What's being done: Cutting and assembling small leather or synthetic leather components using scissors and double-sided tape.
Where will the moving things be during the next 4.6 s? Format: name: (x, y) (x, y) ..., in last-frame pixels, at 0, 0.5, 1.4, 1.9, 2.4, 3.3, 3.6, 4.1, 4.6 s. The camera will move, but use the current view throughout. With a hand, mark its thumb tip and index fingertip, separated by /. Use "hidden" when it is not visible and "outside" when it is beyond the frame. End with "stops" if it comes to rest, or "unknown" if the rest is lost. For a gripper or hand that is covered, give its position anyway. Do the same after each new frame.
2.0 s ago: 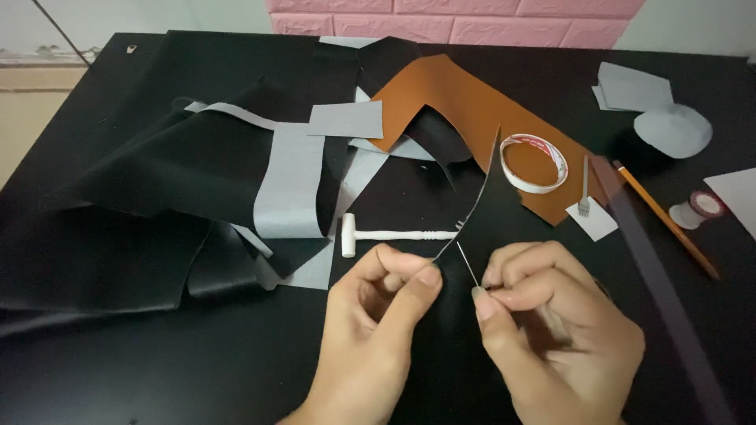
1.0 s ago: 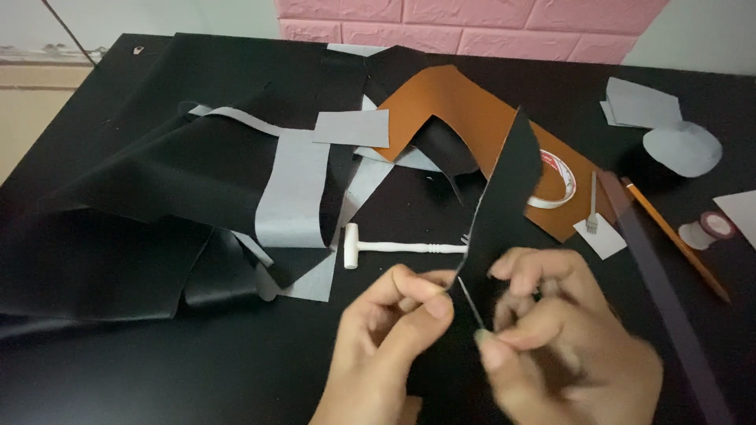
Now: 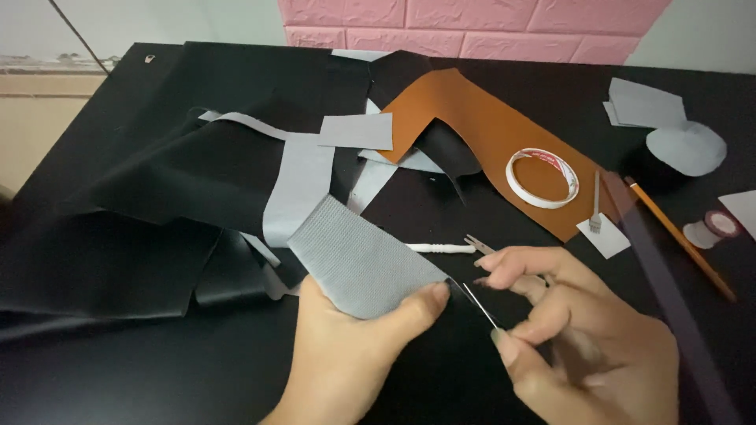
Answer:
black and grey leather piece: (408, 307) (409, 311) (412, 314) (414, 311) (422, 319) (420, 304) (432, 319) (419, 304) (419, 305)
sewing needle: (481, 307) (487, 328) (497, 324) (499, 325) (509, 339) (529, 242) (534, 221) (525, 234) (532, 229)
left hand: (441, 283)/(394, 240) (451, 291)/(412, 259) (457, 303)/(427, 289) (456, 300)/(433, 281) (464, 304)/(443, 283) (436, 278)/(420, 241) (453, 287)/(428, 241) (438, 273)/(417, 236) (436, 279)/(420, 241)
right hand: (499, 333)/(537, 369) (504, 344)/(537, 375) (523, 345)/(561, 360) (522, 347)/(553, 367) (525, 356)/(567, 377) (524, 270)/(510, 281) (528, 260)/(501, 275) (521, 254)/(531, 285) (524, 259)/(518, 284)

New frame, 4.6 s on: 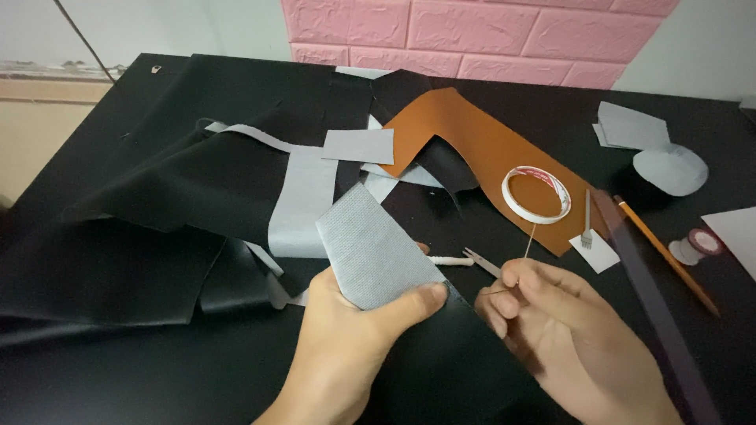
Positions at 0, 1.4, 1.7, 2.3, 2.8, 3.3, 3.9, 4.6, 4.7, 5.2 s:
black and grey leather piece: (423, 313) (401, 291) (410, 298) (417, 401) (413, 408) stops
sewing needle: (529, 242) hidden hidden (471, 312) stops
orange-handled scissors: (484, 263) (484, 263) (484, 263) (484, 263) (549, 312) (578, 310) (563, 341) (552, 334) (552, 335) (566, 311)
left hand: (440, 288)/(423, 251) (420, 259)/(380, 229) (434, 272)/(408, 245) outside/(447, 372) (471, 363)/(461, 327) (458, 324)/(456, 325) (459, 309)/(460, 313) (451, 301)/(457, 315) (452, 300)/(453, 315) (435, 270)/(437, 279)
right hand: (521, 270)/(516, 294) (489, 284)/(484, 297) (471, 271)/(466, 279) (497, 305)/(488, 278) (583, 355)/(557, 288) (606, 354)/(576, 291) (596, 369)/(561, 318) (595, 349)/(555, 314) (598, 350)/(557, 317) (593, 356)/(575, 285)

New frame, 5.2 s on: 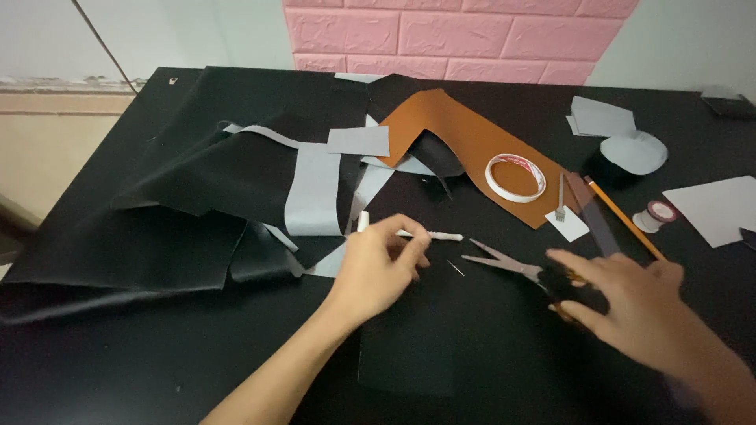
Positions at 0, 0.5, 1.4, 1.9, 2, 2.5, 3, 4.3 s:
thread spool with red top: (654, 216) (654, 216) (654, 216) (654, 216) (654, 216) (654, 216) (660, 217) (481, 255)
left hand: (427, 237)/(429, 245) (447, 246)/(449, 241) (439, 236)/(438, 240) (442, 251)/(445, 254) (439, 249)/(440, 249) (433, 251)/(432, 249) (428, 242)/(414, 247) (410, 223)/(414, 227)
right hand: (567, 313)/(551, 254) (474, 297)/(473, 255) outside (725, 302)/(724, 273) (747, 334)/outside (742, 263)/(734, 254) (647, 216)/(644, 200) (491, 257)/(469, 234)

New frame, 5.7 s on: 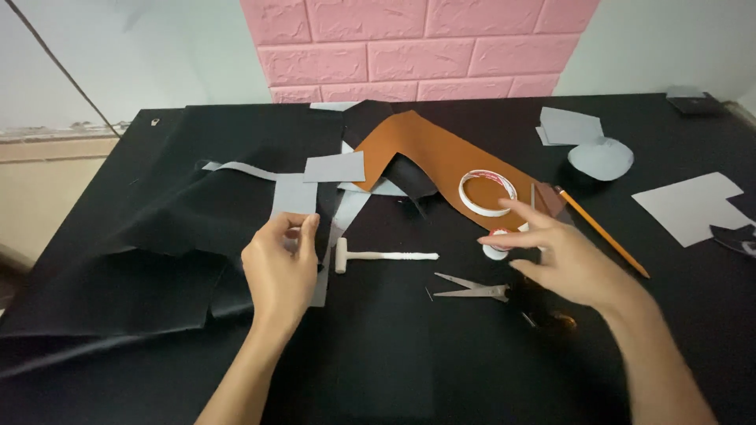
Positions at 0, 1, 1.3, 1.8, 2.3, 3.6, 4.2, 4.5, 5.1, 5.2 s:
orange-handled scissors: (508, 294) (527, 306) (516, 287) (521, 287) (500, 214) stops
thread spool with red top: (497, 244) (497, 244) (497, 244) (497, 244) (510, 235) (549, 181) stops
left hand: (314, 216)/(317, 226) (306, 209)/(313, 217) (307, 209)/(312, 219) (302, 206)/(310, 217) (316, 209)/(321, 206) (351, 227)/(365, 227) (398, 266)/(413, 269) (430, 314)/(437, 320) (449, 362)/(459, 365) (449, 357)/(470, 357)
right hand: (519, 270)/(480, 238) (542, 304)/(511, 321) (517, 293)/(501, 288) (540, 323)/(534, 316) (502, 245)/(493, 215) (426, 242)/(419, 233) (396, 279)/(367, 349) (454, 230)/(442, 236) (474, 226)/(456, 217) (475, 217)/(458, 218)

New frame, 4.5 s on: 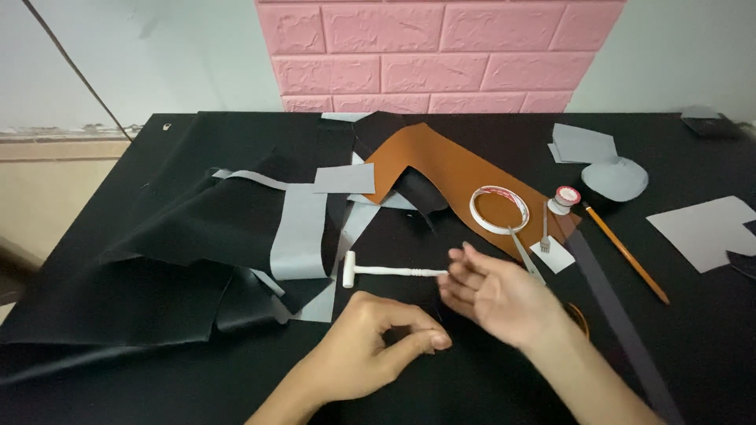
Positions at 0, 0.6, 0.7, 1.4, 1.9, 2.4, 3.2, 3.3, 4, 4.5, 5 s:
sewing needle: (439, 315) (439, 315) (439, 315) (443, 309) (446, 305) (457, 307) (450, 282) stops
left hand: (445, 338)/(451, 344) (462, 388)/(473, 391) (463, 383)/(484, 384) (429, 310)/(429, 311) (435, 311)/(435, 299) (439, 309)/(441, 309) (437, 287)/(444, 274) (438, 288)/(443, 275) (438, 292)/(444, 279) stops
right hand: (467, 248)/(455, 253) (488, 245)/(469, 234) (489, 236)/(470, 236) (467, 259)/(458, 262) (473, 250)/(466, 250) (474, 253)/(467, 259) (472, 301)/(470, 313) stops

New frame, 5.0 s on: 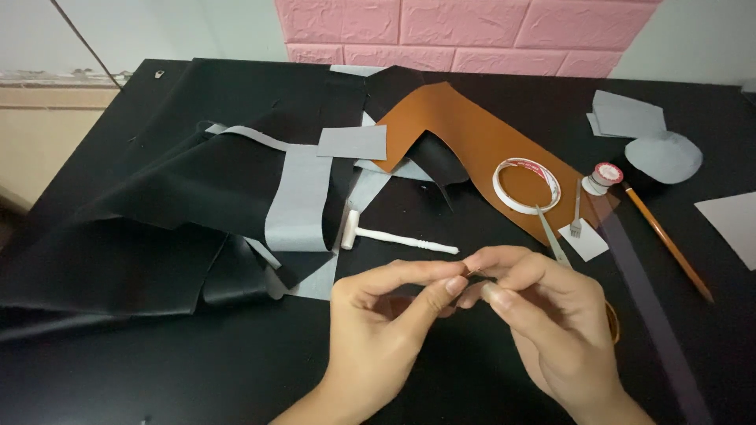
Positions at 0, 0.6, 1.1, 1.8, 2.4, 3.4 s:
left hand: (459, 282)/(464, 266) (444, 263)/(459, 247) (472, 290)/(476, 278) (468, 289)/(469, 275) (467, 290)/(469, 275) (466, 290)/(466, 280)
right hand: (495, 295)/(488, 305) (481, 272)/(468, 269) (494, 292)/(483, 312) (489, 296)/(476, 299) stops

